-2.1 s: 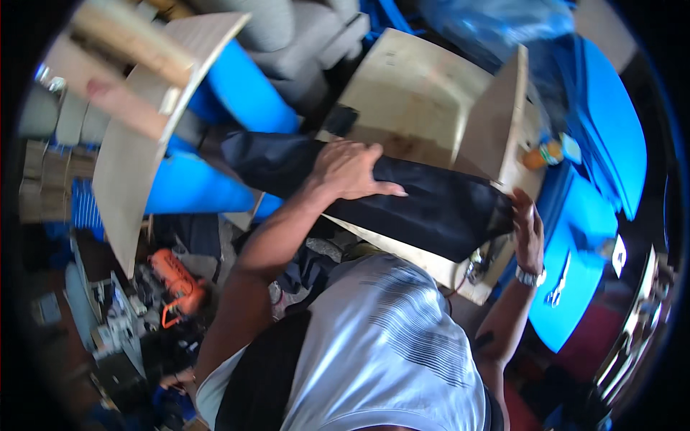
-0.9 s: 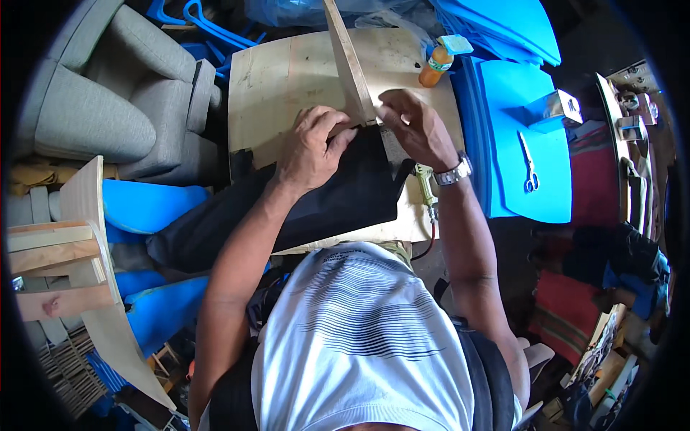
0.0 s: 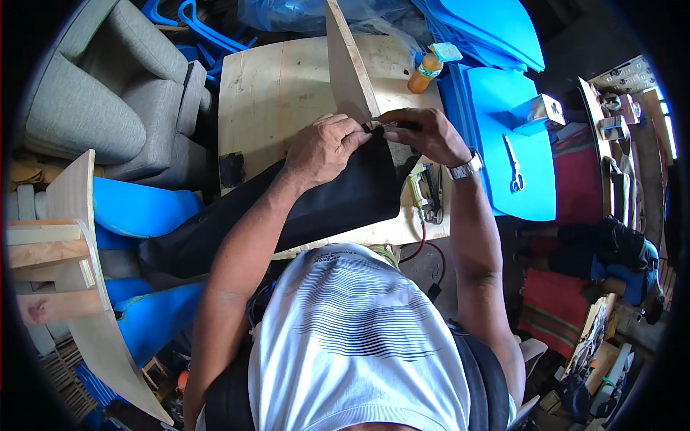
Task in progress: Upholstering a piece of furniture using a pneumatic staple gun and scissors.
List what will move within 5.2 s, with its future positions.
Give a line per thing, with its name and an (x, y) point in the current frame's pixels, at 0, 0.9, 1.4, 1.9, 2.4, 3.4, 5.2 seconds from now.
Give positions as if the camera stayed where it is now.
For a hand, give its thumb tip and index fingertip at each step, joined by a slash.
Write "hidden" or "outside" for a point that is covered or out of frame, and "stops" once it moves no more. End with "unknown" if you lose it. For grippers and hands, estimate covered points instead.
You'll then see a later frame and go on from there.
plywood armrest with black fabric cover: (318, 194) (332, 185) (337, 175) (343, 176) (342, 176) (337, 178) (290, 220)
green pneumatic staple gun: (416, 187) (416, 187) (416, 187) (412, 175) (457, 132) (409, 154) (370, 243)
left hand: (363, 138)/(356, 137) (348, 131)/(344, 123) (315, 141)/(349, 136) (318, 143)/(350, 136) (316, 146)/(353, 136) (318, 142)/(353, 135) (192, 284)/(182, 282)
right hand: (389, 131)/(384, 121) (363, 121)/(367, 134) (380, 149)/(384, 152) (402, 201)/(408, 192) (445, 164)/(432, 159) (416, 171)/(407, 178) (497, 139)/(491, 134)

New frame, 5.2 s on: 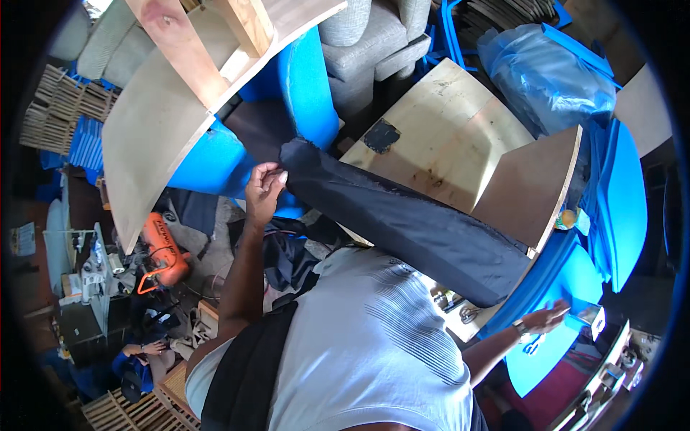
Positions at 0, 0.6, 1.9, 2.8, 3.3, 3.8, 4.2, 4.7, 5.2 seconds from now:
plywood armrest with black fabric cover: (408, 221) (358, 205) (398, 208) (384, 195) (384, 196) (391, 195) (380, 187) (369, 186) (363, 181)
left hand: (281, 177)/(274, 167) (305, 188)/(301, 169) (309, 168)/(316, 176) (332, 166)/(327, 148) (331, 156)/(322, 160) (328, 130)/(332, 131) (311, 164)/(300, 145) (316, 165)/(307, 156) (305, 150)/(306, 141)
right hand: (559, 307)/(557, 301) (307, 155)/(300, 122) (316, 183)/(324, 171) (463, 189)/(469, 169) (411, 208)/(425, 184) (342, 153)/(353, 145) (346, 147)/(354, 147) (342, 156)/(351, 151) (345, 151)/(353, 151)

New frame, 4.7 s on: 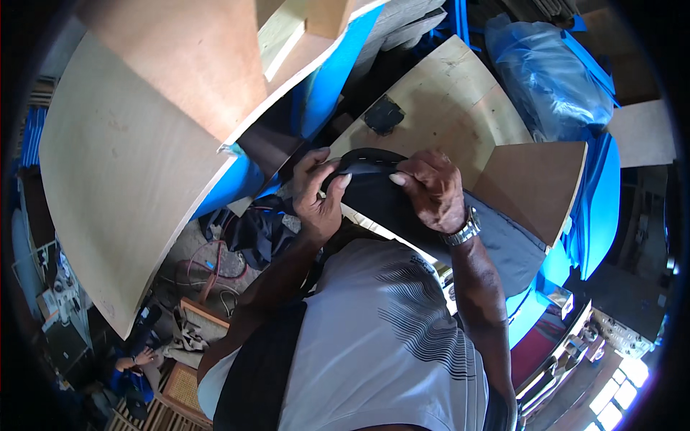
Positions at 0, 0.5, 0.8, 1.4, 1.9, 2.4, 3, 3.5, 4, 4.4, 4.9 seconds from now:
plywood armrest with black fabric cover: (420, 215) (419, 213) (416, 214) (417, 216) (471, 227) (437, 213) (435, 216) (434, 215) (446, 221) (477, 234) (490, 198)
left hand: (343, 175)/(333, 163) (339, 161)/(338, 148) (360, 172)/(361, 148) (364, 166)/(355, 144) (369, 153)/(367, 150) (369, 150)/(367, 147) (372, 151)/(369, 149) (389, 168)/(387, 151) (377, 157)/(374, 152) (348, 142)/(345, 142) (407, 164)/(401, 160)
right hand: (392, 178)/(401, 170) (396, 172)/(403, 171) (395, 172)/(402, 171) (393, 161)/(399, 162) (395, 177)/(406, 158) (452, 213)/(466, 199) (410, 185)/(424, 182) (410, 175)/(424, 177) (403, 175)/(416, 175) (520, 272)/(534, 271) (491, 253)/(487, 256)

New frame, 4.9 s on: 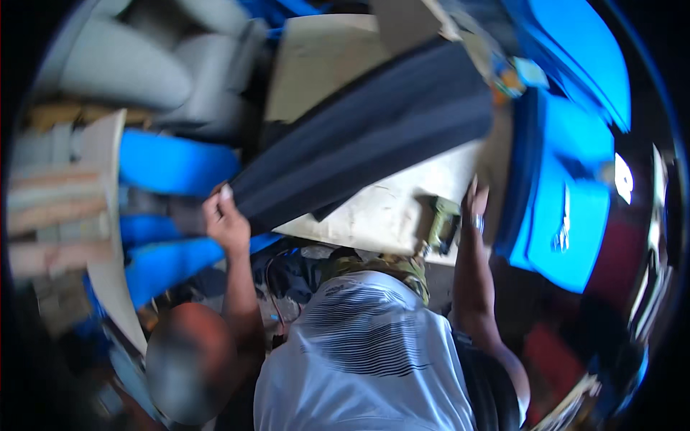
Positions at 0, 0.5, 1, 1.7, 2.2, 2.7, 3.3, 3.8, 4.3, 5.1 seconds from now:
plywood armrest with black fabric cover: (372, 135) (358, 139) (316, 161) (283, 173) (261, 187) (267, 189) (279, 175) (279, 174) (270, 176) (237, 195)
green pneumatic staple gun: (441, 221) (450, 210) (391, 229) (181, 216) (186, 221) (200, 234) (204, 233) (206, 224) (197, 225) (171, 252)
left hand: (224, 193)/(223, 192) (231, 183)/(228, 190) (247, 174)/(245, 180) (249, 171)/(259, 171) (222, 183)/(230, 170) (248, 211)/(224, 205) (237, 204)/(238, 204) (236, 191)/(230, 194) (234, 192)/(222, 183) (208, 243)/(208, 204)
right hand: (473, 178)/(478, 182) (438, 219)/(446, 222) (428, 251)/(435, 245) (252, 213)/(299, 201) (255, 219)/(300, 217) (270, 221)/(299, 201) (265, 226)/(299, 206) (270, 223)/(307, 212) (259, 231)/(304, 219) (235, 255)/(263, 215)

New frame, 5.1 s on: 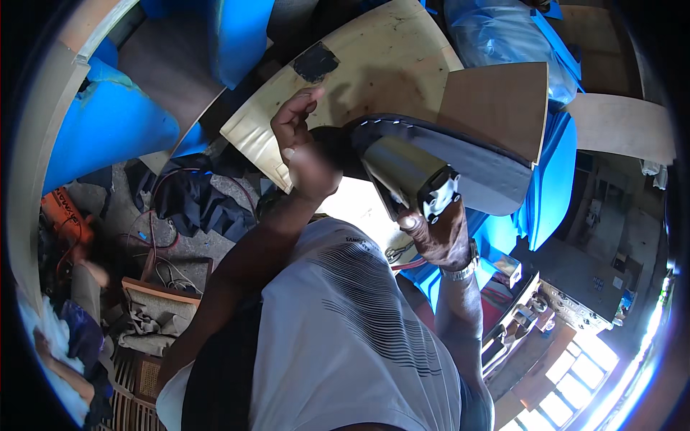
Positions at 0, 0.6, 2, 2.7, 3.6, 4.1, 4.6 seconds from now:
plywood armrest with black fabric cover: (431, 156) (460, 173) (447, 160) (439, 159) (444, 162) (437, 159) (452, 166)
green pneumatic staple gun: (410, 181) (417, 239) (539, 211) (539, 180) (540, 183) (528, 174) (528, 175)
left hand: (289, 150)/(304, 94) (423, 143)/(432, 119) (508, 156)/(504, 147) (509, 152)/(500, 141) (492, 143)/(484, 137) (492, 141)/(493, 129) (454, 146)/(458, 131)
right hand: (396, 214)/(406, 179) (407, 260)/(411, 266) (542, 219)/(520, 231) (540, 186)/(525, 201) (541, 188)/(522, 209) (528, 184)/(513, 193) (524, 182)/(514, 186)

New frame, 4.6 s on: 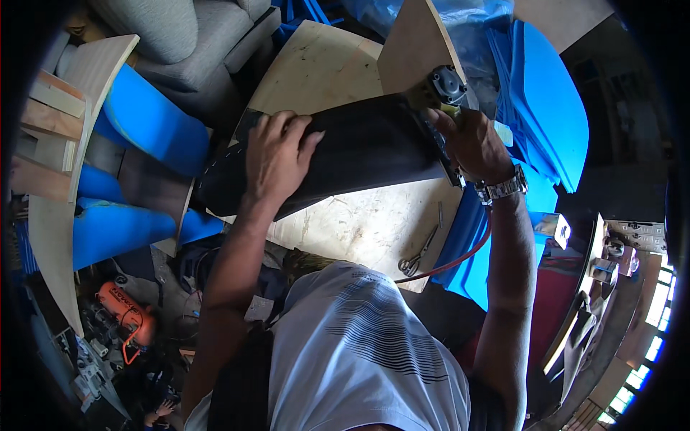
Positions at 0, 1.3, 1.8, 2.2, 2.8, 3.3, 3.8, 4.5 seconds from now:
plywood armrest with black fabric cover: (334, 151) (328, 149) (318, 155) (285, 157) (284, 158) (342, 150) (341, 143) (337, 139)
green pneumatic staple gun: (442, 99) (417, 102) (377, 109) (369, 126) (323, 136) (370, 246) (383, 246) (379, 233)
left hand: (320, 131)/(313, 116) (312, 114)/(306, 100) (309, 106)/(305, 95) (218, 150)/(216, 134) (209, 180)/(218, 156) (216, 175)/(211, 158) (181, 193)/(188, 182) (205, 161)/(182, 153)
right hand: (431, 110)/(444, 124) (407, 116)/(432, 147) (365, 124)/(402, 160) (353, 145)/(383, 153) (299, 165)/(339, 166) (367, 256)/(378, 274) (373, 261)/(388, 243) (371, 249)/(385, 232)

